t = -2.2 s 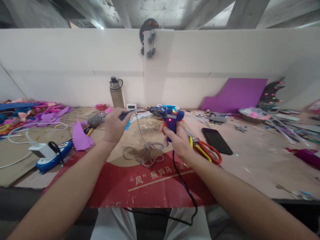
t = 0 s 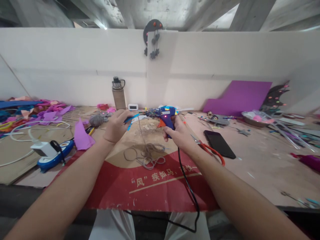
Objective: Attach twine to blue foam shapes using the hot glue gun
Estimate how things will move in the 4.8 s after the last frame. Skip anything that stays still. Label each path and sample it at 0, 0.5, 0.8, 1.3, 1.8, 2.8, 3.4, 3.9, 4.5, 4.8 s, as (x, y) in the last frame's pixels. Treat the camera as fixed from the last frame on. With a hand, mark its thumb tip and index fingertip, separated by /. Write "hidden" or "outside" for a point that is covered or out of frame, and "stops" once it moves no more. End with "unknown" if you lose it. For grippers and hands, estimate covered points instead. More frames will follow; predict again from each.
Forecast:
blue hot glue gun: (166, 115) (166, 115) (170, 117) (165, 123) (159, 130) stops
blue foam crescent: (129, 120) (132, 120) (129, 118) (136, 130) (137, 133) (138, 135) (139, 137) stops
left hand: (133, 119)/(135, 118) (133, 121)/(134, 121) (135, 116)/(133, 115) (143, 117)/(140, 117) (148, 120)/(144, 121) (149, 122)/(145, 122) (152, 126)/(149, 128) stops
right hand: (164, 127)/(167, 120) (164, 127)/(167, 117) (166, 126)/(168, 124) (155, 123)/(156, 121) (157, 120)/(158, 122) (154, 128)/(152, 130) (157, 126)/(155, 128) (156, 124)/(156, 130) (156, 130)/(154, 132) (159, 126)/(157, 129)

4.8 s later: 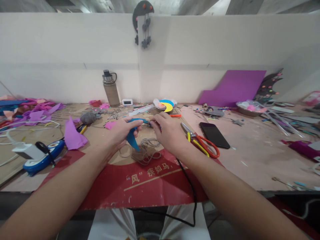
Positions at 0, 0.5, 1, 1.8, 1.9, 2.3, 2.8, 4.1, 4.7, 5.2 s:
blue foam crescent: (131, 135) (136, 138) (135, 137) (134, 137) (133, 136) (133, 136) (134, 133) (140, 130) (137, 131) (135, 129)
left hand: (144, 121)/(141, 123) (145, 124)/(144, 123) (145, 122)/(141, 122) (145, 123)/(142, 122) (143, 121)/(140, 119) (141, 117)/(139, 120) (140, 116)/(139, 119) (146, 113)/(144, 116) (143, 115)/(139, 120) (144, 122)/(139, 122)
right hand: (152, 121)/(150, 124) (149, 122)/(147, 127) (148, 127)/(146, 129) (153, 120)/(153, 124) (152, 121)/(152, 124) (149, 123)/(145, 125) (147, 118)/(147, 113) (150, 117)/(146, 117) (145, 124)/(144, 125) (146, 115)/(145, 120)

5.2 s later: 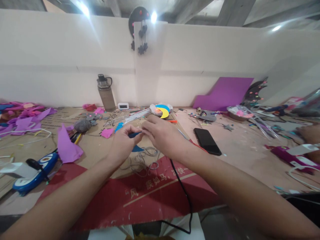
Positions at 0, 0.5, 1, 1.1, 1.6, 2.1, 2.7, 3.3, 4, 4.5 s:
blue foam crescent: (134, 143) (135, 146) (136, 146) (136, 146) (135, 148) (136, 149) (135, 149) (132, 150) stops
right hand: (145, 130)/(144, 133) (146, 128)/(147, 132) (147, 130)/(147, 132) (146, 131)/(147, 133) (149, 130)/(148, 133) (148, 133)/(146, 134) (144, 135)/(142, 140) (149, 137)/(147, 138) (147, 135)/(147, 137) (145, 142)/(142, 144)

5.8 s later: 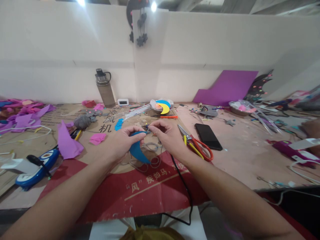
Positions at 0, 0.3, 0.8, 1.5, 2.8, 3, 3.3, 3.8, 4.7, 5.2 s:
blue foam crescent: (135, 149) (135, 149) (133, 149) (135, 148) (134, 148) (135, 148) (134, 146) (135, 146) (136, 140) (130, 138)
left hand: (146, 134)/(144, 134) (145, 133)/(144, 132) (142, 131)/(140, 135) (146, 135)/(144, 137) (144, 135)/(143, 136) (146, 136)/(144, 136) (144, 132)/(142, 132) (144, 135)/(141, 138) (140, 141)/(143, 141) (139, 136)/(140, 135)
right hand: (150, 126)/(150, 129) (147, 131)/(147, 133) (146, 139)/(143, 141) (148, 129)/(148, 131) (149, 128)/(149, 131) (148, 130)/(148, 134) (142, 136)/(143, 144) (146, 133)/(147, 135) (140, 144)/(140, 130) (146, 137)/(143, 139)

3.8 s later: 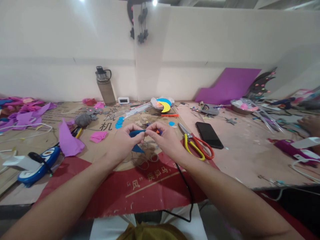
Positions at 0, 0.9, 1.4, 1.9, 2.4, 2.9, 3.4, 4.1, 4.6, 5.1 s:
blue foam crescent: (135, 143) (137, 138) (131, 135) (135, 139) (136, 142) (136, 144) (134, 143) (133, 141) (128, 136) (126, 136)
length of twine: (147, 153) (144, 155) (145, 153) (145, 154) (145, 155) (144, 155) (140, 158) (138, 157) stops
left hand: (145, 133)/(142, 136) (141, 138)/(144, 138) (140, 134)/(141, 133) (140, 126)/(137, 127) (145, 132)/(145, 133) (146, 133)/(145, 132) (142, 128)/(139, 131) (141, 126)/(138, 127) (135, 122)/(132, 123) (135, 122)/(131, 123)
right hand: (147, 131)/(148, 133) (141, 141)/(141, 127) (147, 135)/(144, 137) (148, 132)/(145, 133) (149, 126)/(147, 126) (148, 131)/(146, 133) (147, 138)/(143, 140) (145, 141)/(141, 144) (193, 143)/(194, 142) (186, 137)/(185, 136)

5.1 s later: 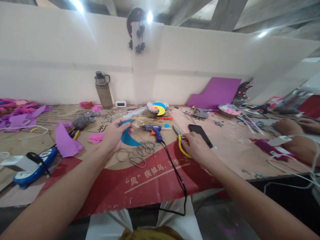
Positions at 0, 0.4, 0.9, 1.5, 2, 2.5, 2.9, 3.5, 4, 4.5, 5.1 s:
blue hot glue gun: (154, 131) (152, 130) (154, 116) (149, 123) (148, 123) (149, 123) (149, 123) (149, 124) (149, 124) (155, 122) (154, 123)
blue foam crescent: (126, 135) (125, 137) (124, 135) (124, 134) (125, 135) (124, 134) (124, 134) (125, 135) (124, 135) (126, 127) (129, 126)
left hand: (133, 123)/(129, 123) (133, 124)/(129, 124) (130, 122)/(128, 124) (130, 122)/(127, 124) (130, 123)/(128, 125) (130, 123)/(128, 124) (130, 122)/(127, 124) (130, 122)/(129, 124) (130, 122)/(128, 124) (127, 127)/(130, 125) (129, 129)/(131, 126)
right hand: (180, 138)/(179, 136) (154, 135)/(156, 136) (153, 128)/(155, 122) (149, 134)/(147, 128) (148, 134)/(147, 124) (149, 134)/(147, 124) (149, 134)/(148, 123) (149, 135)/(147, 124) (149, 135)/(147, 124) (154, 133)/(152, 124) (154, 134)/(151, 123)

